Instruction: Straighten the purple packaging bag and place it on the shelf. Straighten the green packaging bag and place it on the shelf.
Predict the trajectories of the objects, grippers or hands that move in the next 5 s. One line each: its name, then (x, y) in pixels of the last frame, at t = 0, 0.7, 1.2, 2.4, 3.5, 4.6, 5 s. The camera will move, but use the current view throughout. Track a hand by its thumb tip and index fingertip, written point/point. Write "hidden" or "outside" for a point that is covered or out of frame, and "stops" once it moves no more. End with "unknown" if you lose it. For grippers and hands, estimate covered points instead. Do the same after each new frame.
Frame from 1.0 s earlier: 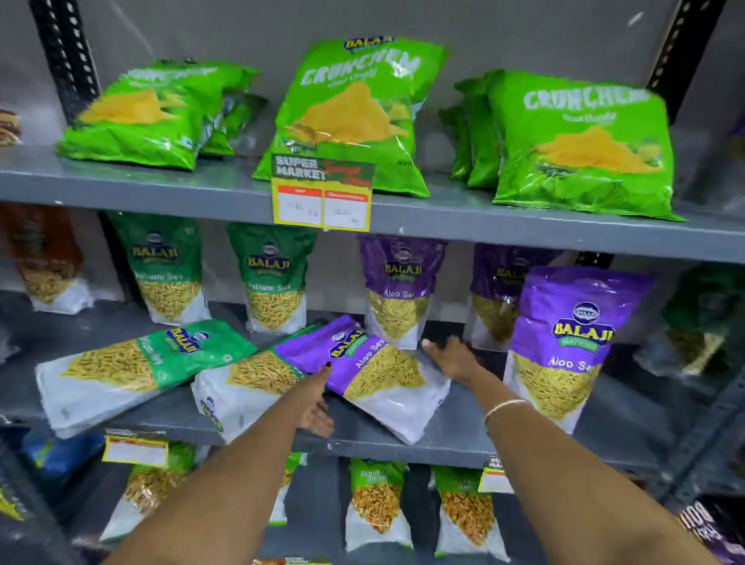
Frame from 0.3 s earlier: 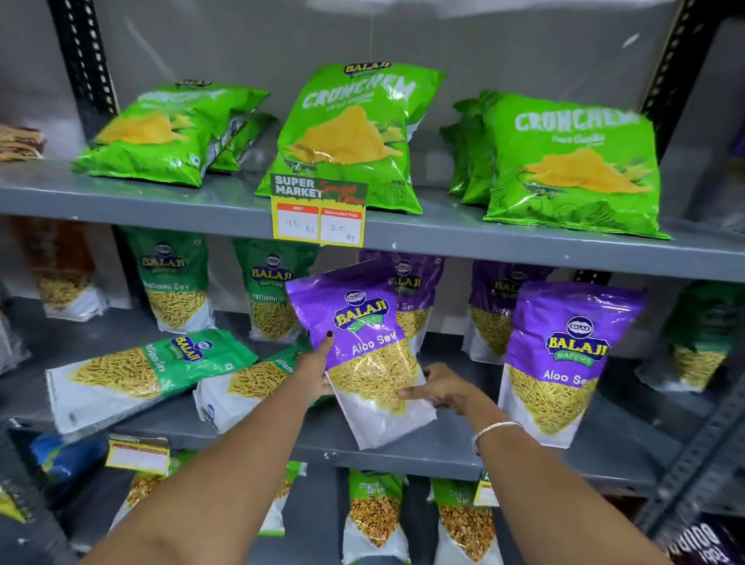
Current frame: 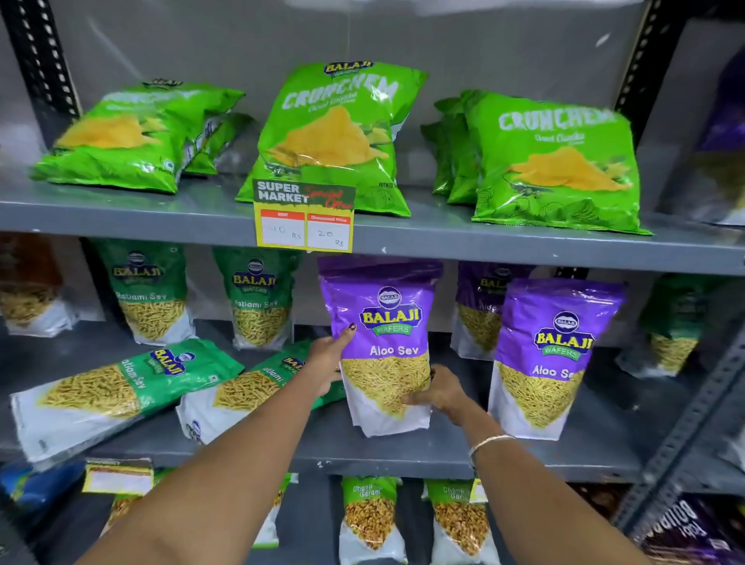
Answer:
purple Aloo Sev bag: (384, 347) (421, 350) stops
green Ratlami Sev bag: (254, 390) (254, 390) (180, 393) (236, 331) (262, 343) stops
green Ratlami Sev bag: (119, 394) (119, 394) (119, 394) (119, 394) (122, 397) (116, 335) (111, 339)
left hand: (356, 329)/(360, 338) (356, 347)/(356, 349) (209, 390)/(193, 391) (239, 408)/(233, 373) (70, 377)/(75, 379) (83, 404)/(87, 373) (86, 410)/(91, 381)
right hand: (395, 406)/(409, 386) (410, 411)/(442, 393) (269, 406)/(277, 418) (275, 388)/(293, 358) (175, 393)/(168, 406) (148, 325)/(168, 325) (100, 407)/(128, 384)

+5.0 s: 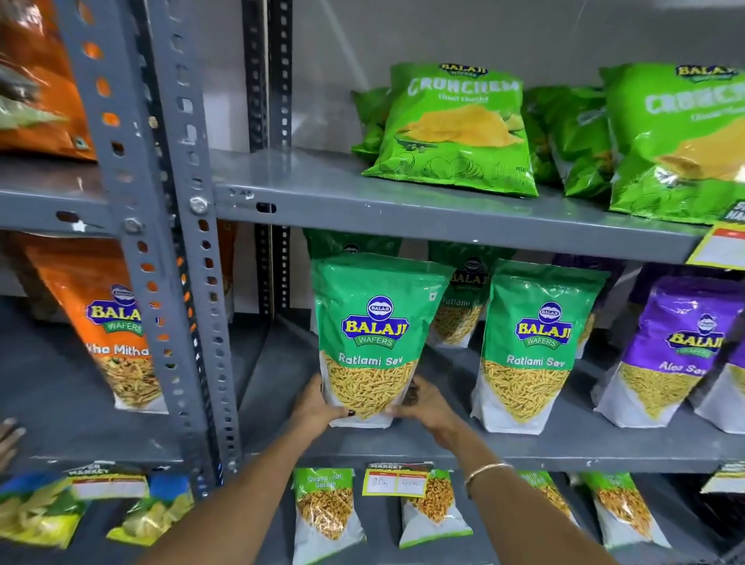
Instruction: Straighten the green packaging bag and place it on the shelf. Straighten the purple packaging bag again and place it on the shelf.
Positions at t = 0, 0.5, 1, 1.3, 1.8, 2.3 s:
green Ratlami Sev bag: (533, 347) (533, 347) (522, 347) (515, 348) (498, 348) (508, 349)
green Ratlami Sev bag: (372, 341) (347, 341) stops
left hand: (353, 414)/(330, 383) (328, 414)/(296, 372) (482, 400)/(447, 359) (490, 410)/(467, 395) (470, 407)/(447, 389) (604, 385)/(565, 348)
right hand: (385, 412)/(391, 388) (363, 411)/(387, 381) (520, 413)/(555, 399) (527, 417)/(534, 396) (507, 415)/(516, 390) (660, 410)/(710, 397)

